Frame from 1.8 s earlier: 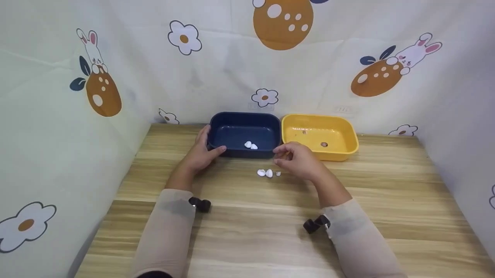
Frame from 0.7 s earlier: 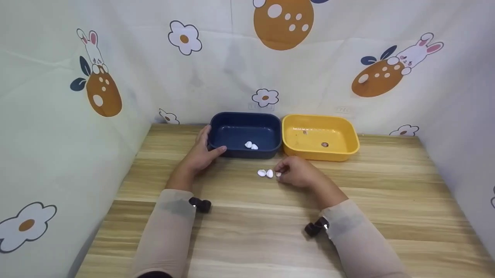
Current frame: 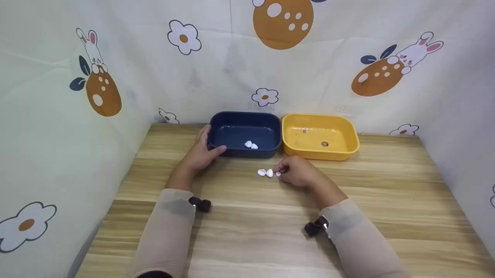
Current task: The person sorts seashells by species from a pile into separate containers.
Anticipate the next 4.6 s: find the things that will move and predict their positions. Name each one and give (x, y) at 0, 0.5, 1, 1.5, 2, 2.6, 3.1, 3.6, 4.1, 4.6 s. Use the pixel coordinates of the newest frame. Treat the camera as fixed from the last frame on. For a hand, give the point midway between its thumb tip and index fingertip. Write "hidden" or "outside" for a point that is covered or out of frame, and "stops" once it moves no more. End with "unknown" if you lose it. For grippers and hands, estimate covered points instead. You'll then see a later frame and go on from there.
small white seashell: (278, 174) (278, 174) (278, 170) (288, 153) (310, 140) (323, 134) hidden hidden hidden hidden
right hand: (274, 178) (274, 178) (274, 176) (284, 158) (306, 144) (318, 136) (318, 135) (288, 147) (265, 150) (266, 158)

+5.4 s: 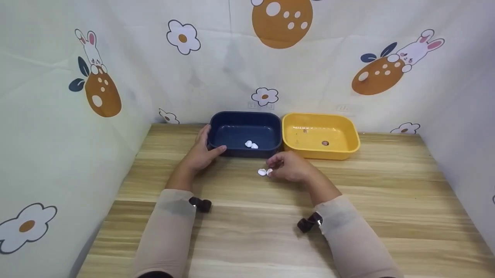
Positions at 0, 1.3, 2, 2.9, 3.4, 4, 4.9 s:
white triangular clam shell: (270, 171) (272, 161) (269, 141) (258, 147) stops
right hand: (265, 174) (269, 167) (264, 145) (259, 139) (264, 153) (263, 164) (258, 176)

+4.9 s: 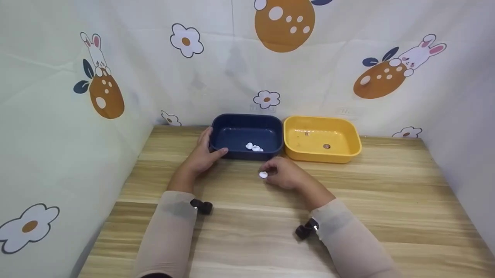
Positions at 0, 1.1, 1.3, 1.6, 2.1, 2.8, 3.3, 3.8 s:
white rounded clam shell: (263, 175) (263, 176) (264, 175) (265, 170) (268, 165) (271, 161) (271, 155) (268, 140)
right hand: (259, 179) (259, 179) (259, 179) (262, 175) (265, 171) (269, 165) (268, 159) (264, 143)

